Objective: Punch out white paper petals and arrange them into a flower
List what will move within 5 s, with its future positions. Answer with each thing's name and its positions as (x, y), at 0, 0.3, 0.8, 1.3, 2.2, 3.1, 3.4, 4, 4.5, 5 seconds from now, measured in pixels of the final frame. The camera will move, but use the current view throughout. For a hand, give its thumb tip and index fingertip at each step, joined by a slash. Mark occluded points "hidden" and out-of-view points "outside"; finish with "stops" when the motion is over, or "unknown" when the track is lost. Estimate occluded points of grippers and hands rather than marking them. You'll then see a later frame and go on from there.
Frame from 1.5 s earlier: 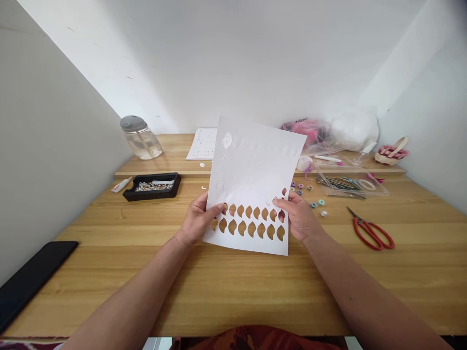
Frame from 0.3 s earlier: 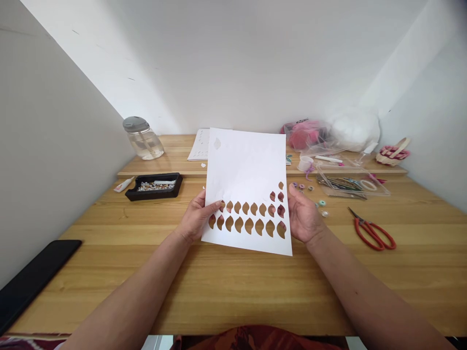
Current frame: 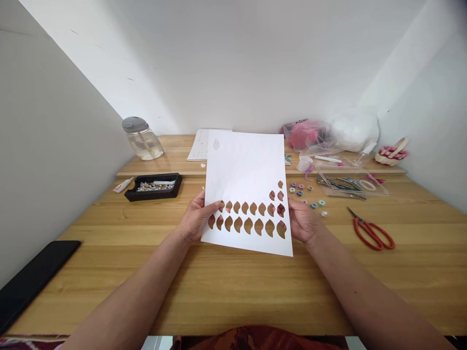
white die-cut paper sheet: (247, 190) (248, 192) (247, 190) (220, 172) (220, 174) (222, 173) (236, 179) (252, 190) stops
left hand: (223, 203)/(219, 195) (224, 204)/(220, 196) (223, 203)/(219, 195) (208, 192)/(201, 185) (209, 193)/(201, 186) (209, 193)/(201, 186) (216, 198)/(211, 189) (227, 206)/(223, 202) (229, 208)/(224, 207) (227, 206)/(223, 206)
right hand: (276, 194)/(276, 193) (279, 195)/(280, 195) (275, 201)/(277, 197) (270, 208)/(267, 208) (268, 215)/(267, 214) (270, 204)/(268, 205) (286, 185)/(273, 191) (269, 201)/(275, 202) (269, 205)/(275, 198) (270, 203)/(267, 201)

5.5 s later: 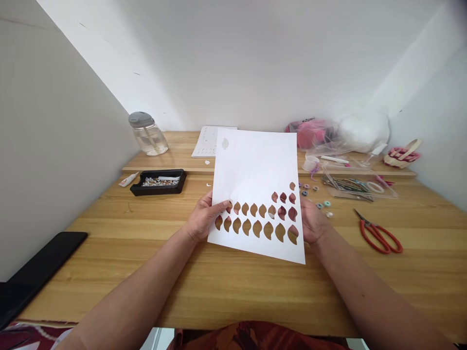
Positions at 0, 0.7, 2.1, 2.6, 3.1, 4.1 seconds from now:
right hand: (284, 192)/(283, 198) (280, 198)/(283, 197) (297, 181)/(282, 194) (272, 206)/(278, 202) (280, 195)/(276, 198) (284, 202)/(292, 209)

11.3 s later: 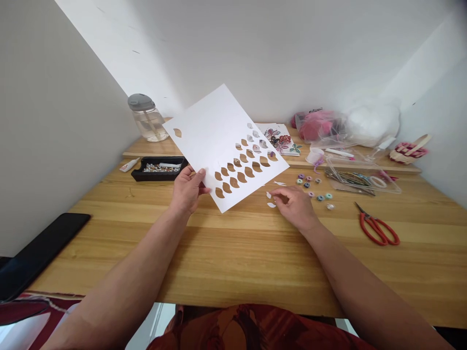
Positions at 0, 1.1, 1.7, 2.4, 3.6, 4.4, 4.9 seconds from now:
white die-cut paper sheet: (224, 148) (249, 166) (247, 165) (246, 166) (249, 168) (247, 161) (250, 163)
left hand: (208, 169)/(203, 169) (216, 173)/(221, 172) (226, 186)/(224, 181) (226, 190)/(229, 186) (230, 194)/(234, 191) (236, 194)/(238, 186) (237, 196)/(239, 195)
right hand: (277, 195)/(270, 194) (278, 188)/(282, 190) (273, 190)/(279, 193) (276, 188)/(280, 189) (278, 187)/(282, 187) (237, 182)/(239, 181) (238, 181)/(239, 185)

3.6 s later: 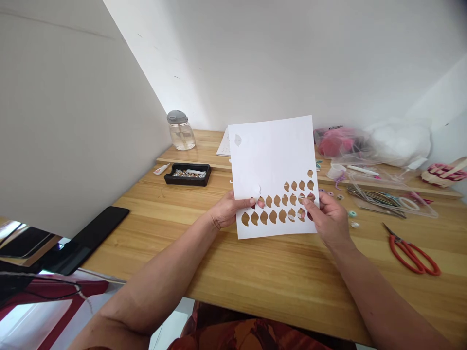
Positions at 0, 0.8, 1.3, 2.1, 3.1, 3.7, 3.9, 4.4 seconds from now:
white die-cut paper sheet: (274, 179) (274, 173) (276, 175) (254, 166) (248, 161) stops
white paper petal: (258, 190) (262, 191) (263, 192) (312, 212) (300, 225) stops
left hand: (257, 201)/(259, 200) (262, 203)/(263, 195) (263, 204)/(263, 204) (251, 189)/(247, 180) (246, 186)/(244, 175) stops
right hand: (302, 199)/(305, 200) (263, 192)/(264, 190) (264, 190)/(265, 194) (310, 209)/(313, 213) (303, 218)/(301, 218) (299, 220)/(297, 219) (293, 219)/(294, 221) (304, 224)/(303, 225)

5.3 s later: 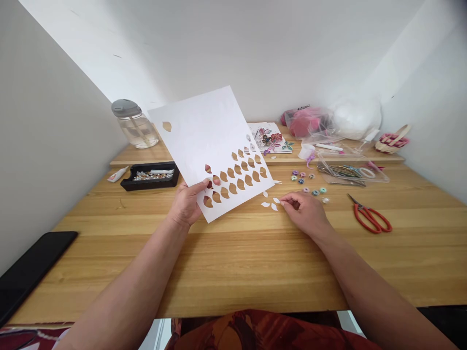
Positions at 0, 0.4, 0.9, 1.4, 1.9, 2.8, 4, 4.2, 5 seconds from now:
right hand: (284, 201)/(282, 203) (285, 203)/(282, 203) (275, 202)/(270, 195) (270, 206)/(267, 200) (272, 209)/(269, 199) (277, 206)/(276, 201) (282, 206)/(276, 204) (282, 205)/(275, 204) (282, 200)/(274, 202)

